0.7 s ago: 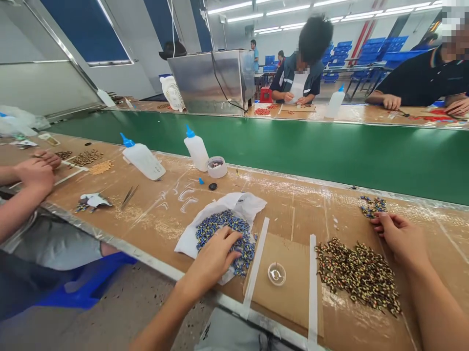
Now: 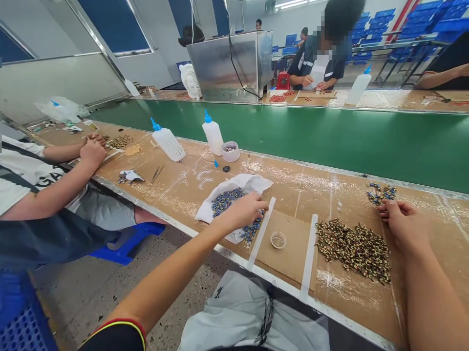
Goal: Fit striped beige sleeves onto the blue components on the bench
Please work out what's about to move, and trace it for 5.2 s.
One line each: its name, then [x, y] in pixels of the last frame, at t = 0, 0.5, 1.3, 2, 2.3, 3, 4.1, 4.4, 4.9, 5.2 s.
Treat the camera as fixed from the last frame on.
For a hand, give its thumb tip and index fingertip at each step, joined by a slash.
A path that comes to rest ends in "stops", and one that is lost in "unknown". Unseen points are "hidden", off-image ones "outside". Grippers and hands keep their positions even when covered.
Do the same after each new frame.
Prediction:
thin wooden glue pick: [278, 238] [278, 238] [278, 238] [276, 237] hidden hidden [314, 205] [310, 207] stops
left hand: [259, 211]/[264, 210] [263, 203]/[265, 206] [294, 197]/[296, 199] [296, 202]/[294, 202] [295, 200]/[294, 200] [296, 202]/[294, 201] [300, 211]/[303, 210] stops
right hand: [387, 203]/[383, 203] [393, 196]/[394, 196] [281, 231]/[278, 224] [274, 226]/[275, 231] [271, 231]/[273, 235] [270, 232]/[275, 234] [317, 196]/[319, 197] [312, 199]/[315, 201] [310, 200]/[313, 202] [310, 202]/[313, 203]

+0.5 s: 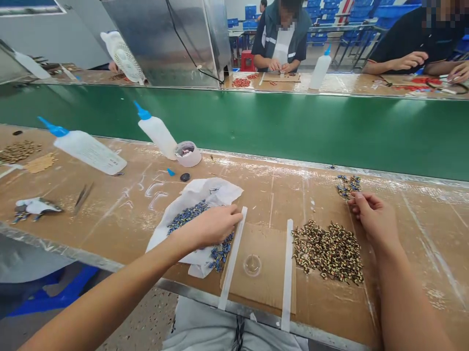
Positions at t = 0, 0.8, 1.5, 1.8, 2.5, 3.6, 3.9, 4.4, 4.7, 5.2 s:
thin wooden glue pick: [253, 263] [253, 263] [252, 264] hidden hidden [288, 218] [285, 219] stops
left hand: [232, 225]/[235, 228] [267, 213]/[269, 214] [269, 219]/[267, 218] [269, 217]/[267, 216] [269, 219]/[267, 217] [275, 228]/[278, 225] stops
right hand: [360, 194]/[359, 191] [255, 264]/[252, 253] [247, 258]/[249, 262] [243, 267]/[246, 270] [243, 267]/[250, 264] [291, 212]/[293, 213] [287, 215]/[290, 216] [284, 216]/[288, 217] stops

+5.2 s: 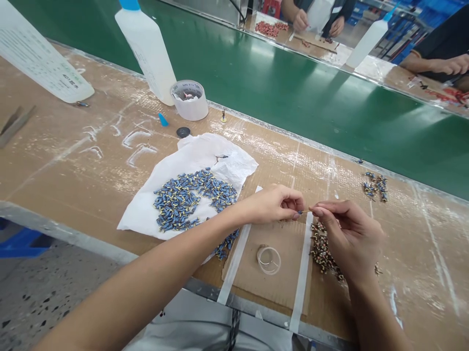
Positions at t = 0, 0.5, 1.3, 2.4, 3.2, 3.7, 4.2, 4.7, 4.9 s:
thin wooden glue pick: [307, 210] [272, 258] [272, 253] stops
small blue component: [300, 213] [299, 211] [299, 209] [301, 204] [296, 205] [296, 211] [302, 203] stops
striped beige sleeve: hidden hidden hidden [308, 201] [302, 204] [300, 209] [308, 202] stops
left hand: [299, 217]/[303, 217] [296, 214]/[301, 215] [300, 212]/[299, 212] [302, 207]/[303, 210] [291, 203]/[290, 210] [291, 210]/[291, 216] [298, 208]/[295, 212] [299, 209]/[293, 216] [298, 209]/[294, 217]
right hand: [316, 208]/[319, 211] [284, 259]/[281, 263] [343, 218]/[335, 217] [310, 206]/[307, 205] [303, 208]/[303, 214] [304, 212]/[308, 221] [311, 206]/[307, 208] [310, 208]/[306, 209] [309, 209]/[305, 212]

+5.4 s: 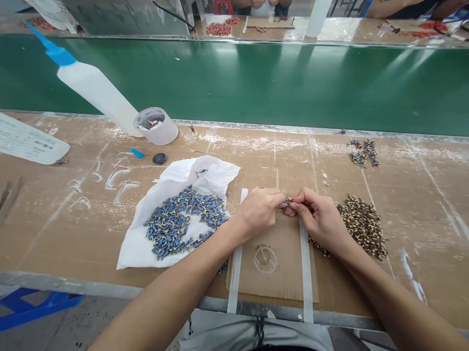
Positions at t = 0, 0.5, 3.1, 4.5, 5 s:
left hand: [280, 204]/[282, 210] [279, 204]/[280, 210] [232, 170]/[233, 180] [271, 195]/[275, 194] [274, 197]/[275, 198]

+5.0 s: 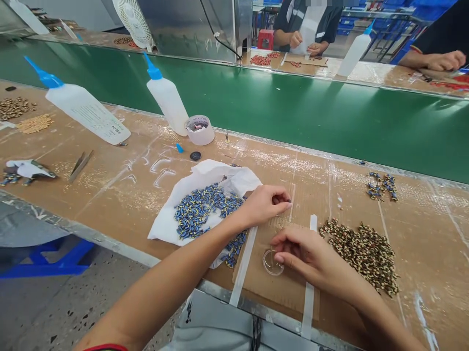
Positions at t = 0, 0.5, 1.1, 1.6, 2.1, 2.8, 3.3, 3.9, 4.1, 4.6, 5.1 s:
thin wooden glue pick: [274, 257] [273, 259] [270, 261] [309, 210] [306, 209] [305, 212] [291, 231] [273, 257] stops
small blue component: [291, 203] [291, 202] [290, 207] [297, 215] [298, 214] [297, 215] [298, 216] [298, 214] [298, 211] [303, 205] [305, 207]
striped beige sleeve: hidden hidden hidden hidden hidden hidden hidden hidden hidden [326, 200] [310, 205]
left hand: [290, 206]/[290, 208] [289, 203]/[295, 207] [288, 207]/[297, 210] [294, 217]/[301, 219] [296, 218]/[301, 220] [293, 217]/[301, 220] [295, 217]/[301, 221] [296, 215]/[298, 218] [296, 214]/[299, 215] [301, 206]/[303, 209] [302, 208]/[303, 212]
right hand: [274, 255]/[271, 251] [279, 253]/[279, 263] [275, 254]/[275, 263] [324, 205]/[322, 204] [316, 206]/[314, 206] [319, 209]/[318, 209] [274, 261]/[271, 269] [365, 219]/[364, 220] [359, 220]/[358, 222] [326, 203]/[326, 200] [311, 209]/[311, 211]

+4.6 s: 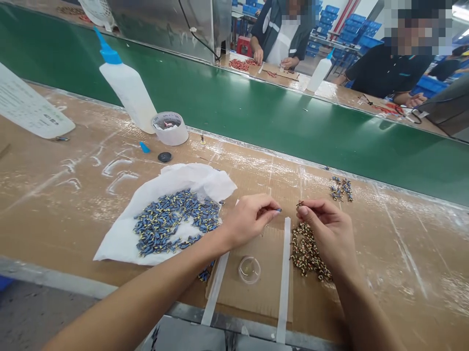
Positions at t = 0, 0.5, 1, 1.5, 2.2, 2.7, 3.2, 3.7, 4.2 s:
small blue component: [279, 211] [281, 212] [277, 221] [276, 222] [275, 217] [274, 221] [275, 216] [297, 209] hidden
striped beige sleeve: [300, 205] [286, 210] [282, 219] [279, 220] [278, 215] [277, 219] [279, 214] [300, 208] hidden
left hand: [277, 212]/[279, 214] [279, 213]/[280, 217] [273, 218]/[273, 225] [273, 222]/[272, 227] [273, 217]/[271, 223] [267, 222]/[268, 228] [271, 218]/[266, 228] [239, 200]/[242, 206] [205, 202]/[201, 202]
right hand: [300, 208]/[299, 204] [287, 214]/[287, 216] [282, 223]/[285, 229] [278, 224]/[280, 227] [280, 218]/[278, 219] [278, 222]/[278, 230] [286, 218]/[277, 214] [303, 213]/[297, 206] [354, 187]/[353, 183]

